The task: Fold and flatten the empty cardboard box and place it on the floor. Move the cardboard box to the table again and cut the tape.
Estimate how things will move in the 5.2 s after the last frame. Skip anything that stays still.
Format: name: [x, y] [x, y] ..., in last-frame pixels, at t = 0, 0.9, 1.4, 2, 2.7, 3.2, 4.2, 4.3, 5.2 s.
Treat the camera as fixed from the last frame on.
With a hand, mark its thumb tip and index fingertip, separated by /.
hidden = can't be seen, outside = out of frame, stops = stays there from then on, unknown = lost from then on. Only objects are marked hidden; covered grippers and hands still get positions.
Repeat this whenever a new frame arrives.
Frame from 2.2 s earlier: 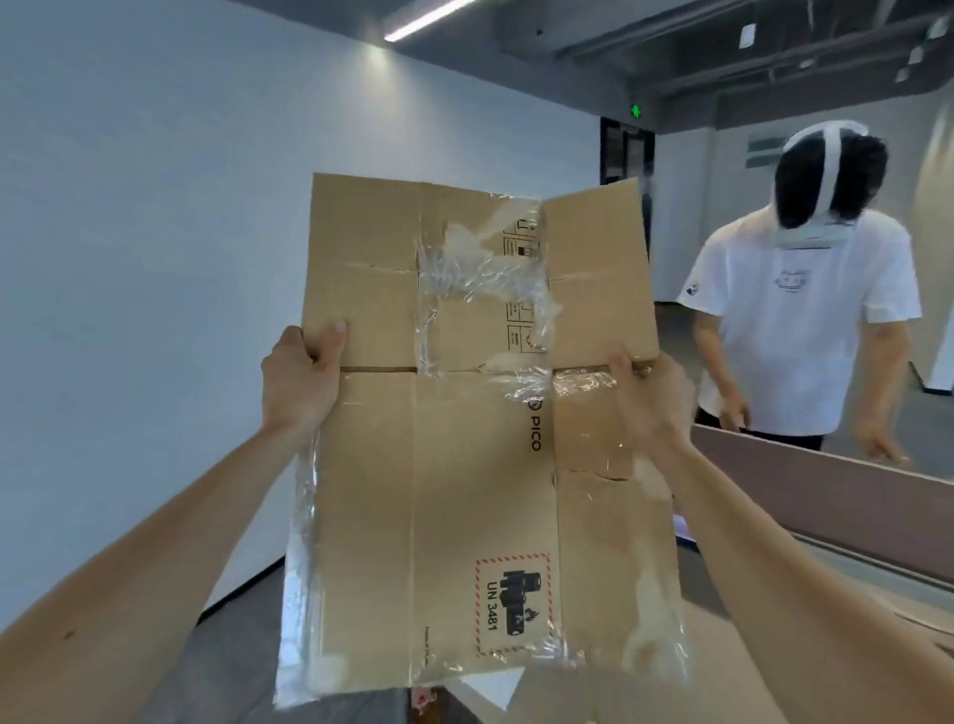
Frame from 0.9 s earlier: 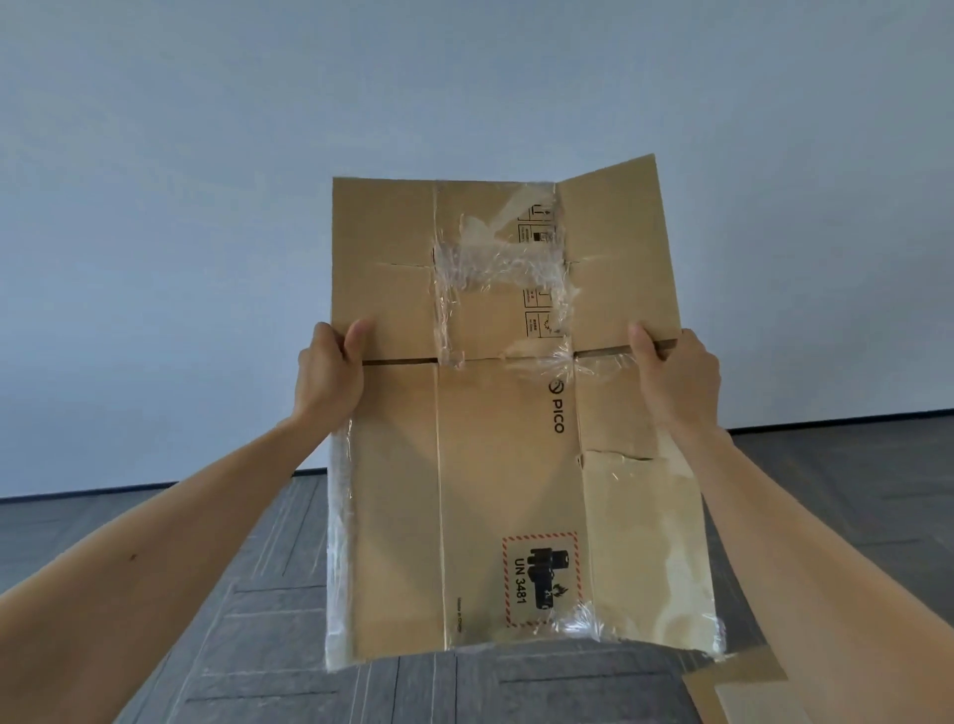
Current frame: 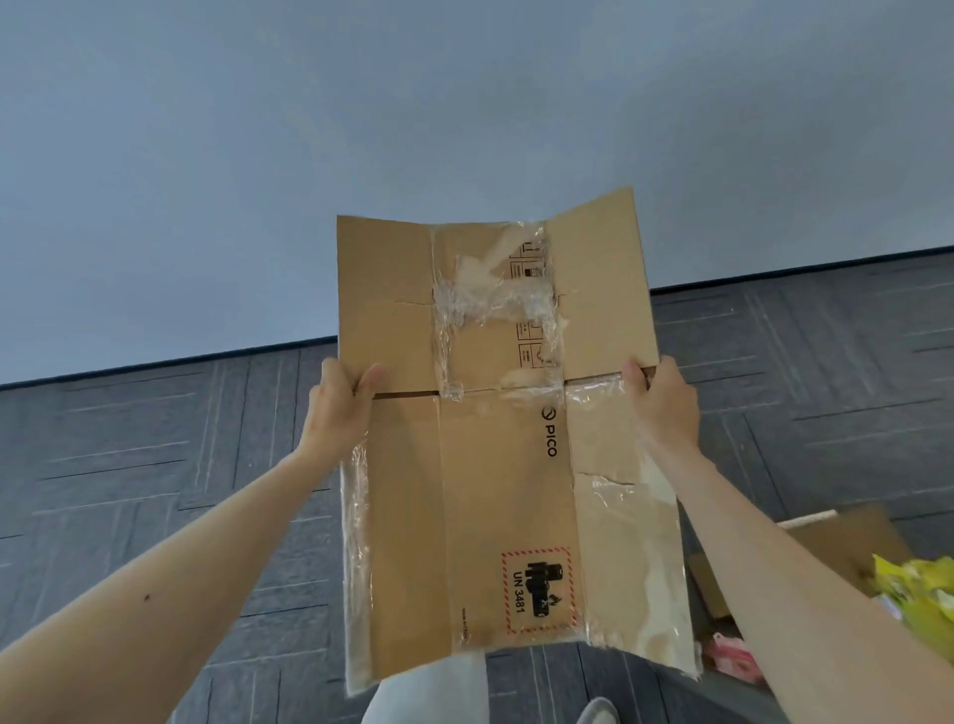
flattened cardboard box: [504, 440] [479, 454] [472, 401] [476, 410] stops
left hand: [375, 363]/[353, 383] [412, 398]/[404, 404] [414, 373]/[409, 377] [437, 357]/[433, 362] [820, 362]/[753, 374] unknown
right hand: [632, 358]/[640, 381] [524, 405]/[527, 408] [519, 382]/[516, 378] [518, 364]/[514, 364] outside/[949, 517] unknown

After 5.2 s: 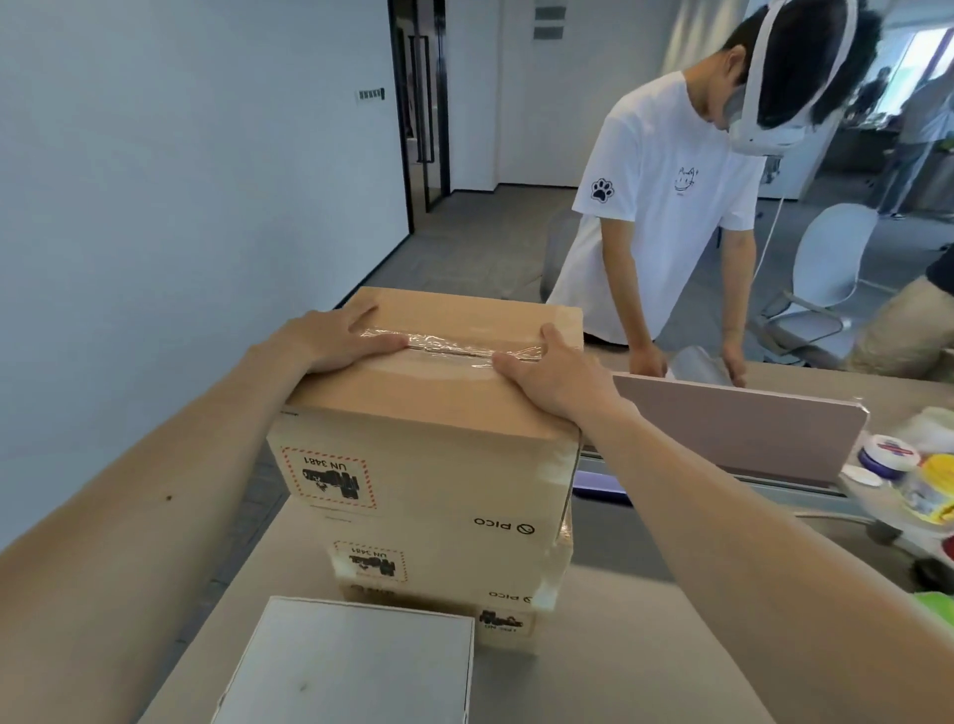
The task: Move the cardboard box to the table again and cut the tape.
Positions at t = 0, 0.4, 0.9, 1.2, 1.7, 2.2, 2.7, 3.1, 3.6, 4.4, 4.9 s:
taped brown cardboard box: [435, 421] [431, 415] [448, 418] [547, 421] [900, 553] [880, 719] outside outside outside stops
yellow utility knife: hidden hidden hidden hidden hidden outside outside outside outside outside [782, 713]
left hand: [408, 336]/[377, 299] [409, 330]/[379, 294] [427, 333]/[382, 295] [536, 324]/[474, 269] [874, 458]/[758, 380] [815, 664]/[718, 582] [743, 715]/[675, 638] [721, 707]/[665, 642] outside outside [734, 685]/[710, 672]
right hand: [496, 350]/[544, 326] [497, 348]/[542, 323] [520, 352]/[563, 324] [637, 352]/[677, 321] outside [949, 709]/[940, 624] outside/[894, 677] outside/[875, 670] outside/[706, 657] outside/[705, 658] [728, 662]/[694, 670]

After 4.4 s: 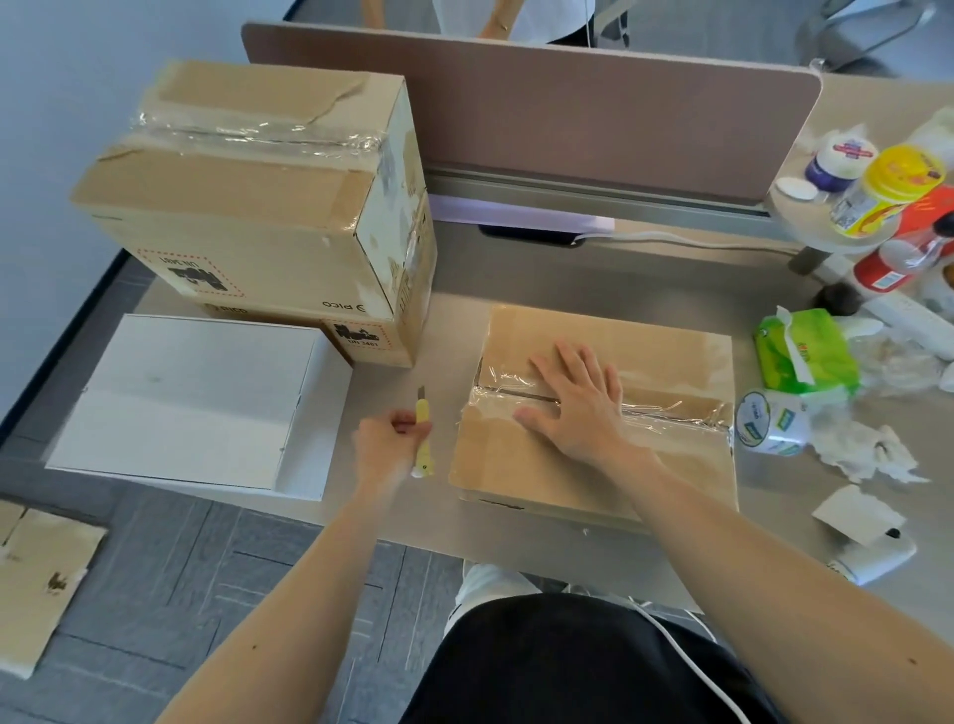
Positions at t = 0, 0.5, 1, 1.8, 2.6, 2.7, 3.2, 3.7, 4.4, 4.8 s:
yellow utility knife: [422, 434] [519, 371] [574, 355] [496, 387] [571, 399] [585, 401] [662, 411] [609, 409] [676, 419] [744, 430]
left hand: [429, 426]/[423, 426] [519, 364]/[500, 355] [521, 371]/[498, 339] [507, 424]/[505, 345] [505, 422]/[503, 347] [507, 422]/[504, 344] [506, 419]/[502, 344] [540, 435]/[526, 348] [579, 432]/[571, 351] [610, 436]/[606, 353]
right hand: [516, 409]/[533, 356] [520, 347]/[491, 356] [562, 354]/[565, 385] [493, 388]/[518, 403] [578, 388]/[576, 403] [591, 392]/[589, 407] [665, 398]/[663, 413] [605, 393]/[597, 406] [677, 408]/[673, 422] [742, 416]/[739, 429]

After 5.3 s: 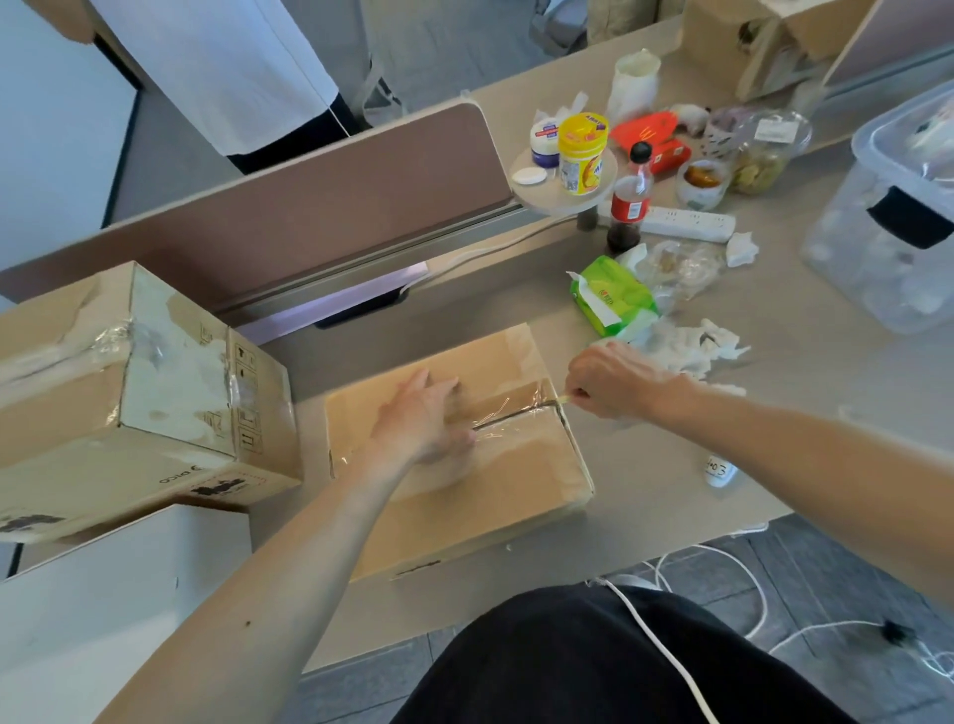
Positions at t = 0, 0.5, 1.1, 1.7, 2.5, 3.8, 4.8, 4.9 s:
taped brown cardboard box: [455, 448] [461, 447] [474, 451] [476, 453] [472, 452] [424, 462] [436, 463] [438, 462]
yellow utility knife: [568, 399] [586, 397] [580, 396] [575, 396] [584, 438] [323, 466] [307, 477] [307, 480]
left hand: [474, 435]/[451, 376] [487, 446]/[481, 357] [498, 430]/[496, 347] [494, 424]/[496, 350] [486, 424]/[497, 345] [315, 453]/[329, 465] [307, 483]/[287, 514] [309, 484]/[287, 517]
right hand: [584, 390]/[594, 401] [596, 388]/[609, 402] [596, 397]/[579, 406] [587, 400]/[581, 419] [605, 444]/[599, 469] [337, 456]/[360, 473] [368, 513]/[385, 453] [369, 511]/[386, 453]

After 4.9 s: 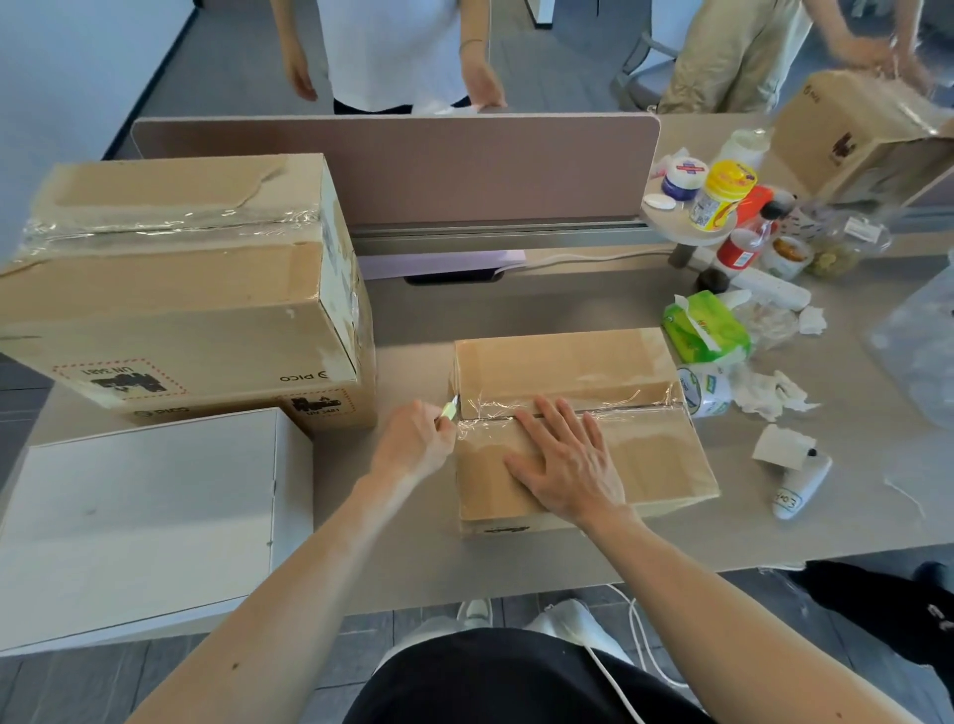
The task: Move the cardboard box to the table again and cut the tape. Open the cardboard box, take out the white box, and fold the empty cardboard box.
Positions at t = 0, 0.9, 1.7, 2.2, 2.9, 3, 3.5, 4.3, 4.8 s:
yellow utility knife: [449, 412] [441, 440] [438, 444] [442, 453] [442, 479] [436, 491] [418, 551] [425, 554] [425, 554]
left hand: [442, 418]/[429, 442] [442, 439]/[419, 473] [438, 444]/[432, 474] [443, 453]/[439, 484] [442, 478]/[440, 512] [433, 489]/[435, 520] [420, 548]/[418, 541] [543, 409]/[528, 343] [546, 407]/[542, 336]
right hand: [511, 456]/[519, 408] [513, 452]/[520, 409] [512, 452]/[520, 410] [513, 453]/[520, 412] [513, 453]/[520, 412] [513, 452]/[519, 412] [517, 453]/[521, 412] [560, 455]/[573, 414] [556, 451]/[582, 406]

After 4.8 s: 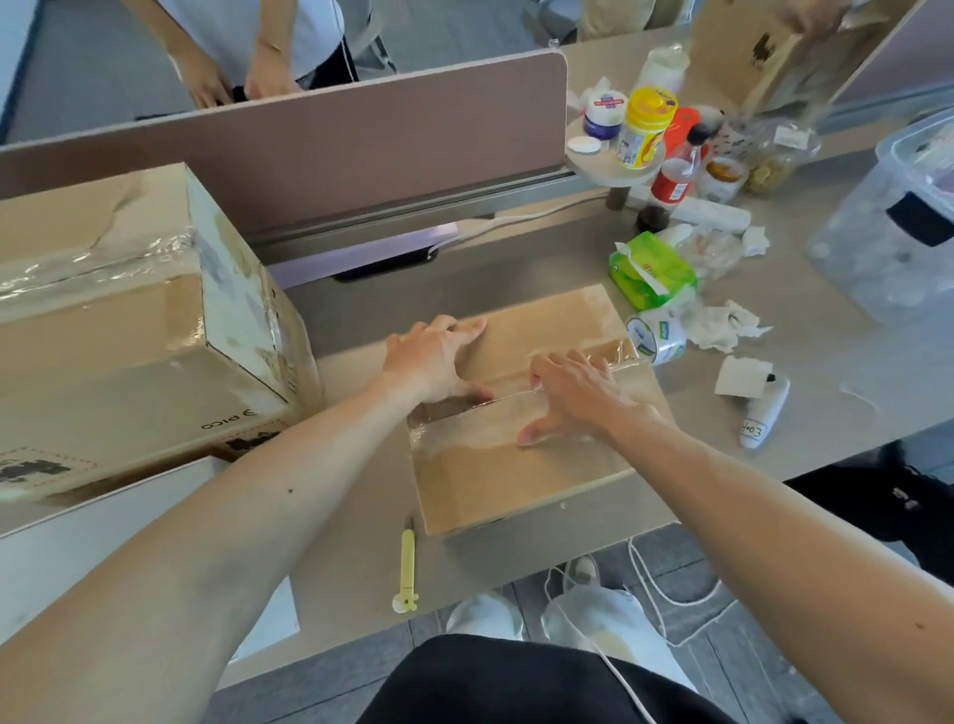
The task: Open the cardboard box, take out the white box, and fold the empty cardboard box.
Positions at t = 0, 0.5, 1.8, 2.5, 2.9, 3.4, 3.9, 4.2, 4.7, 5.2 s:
taped brown cardboard box: [534, 406] [530, 372] [530, 372] [529, 373] [533, 369] [552, 367] [542, 370] stops
left hand: [497, 396]/[482, 320] [504, 354]/[485, 287] [457, 232]/[446, 189] [512, 360]/[494, 320] [514, 350]/[500, 339] [419, 323]/[427, 320] [384, 362]/[372, 353] [431, 392]/[410, 367] [437, 380]/[419, 361] [498, 390]/[449, 366]
right hand: [514, 441]/[534, 388] [570, 430]/[610, 399] [570, 416]/[591, 357] [560, 357]/[552, 325] [558, 353]/[546, 330] [623, 296]/[607, 272] [675, 322]/[657, 295] [642, 351]/[629, 322] [649, 344]/[627, 306] [639, 384]/[639, 354]

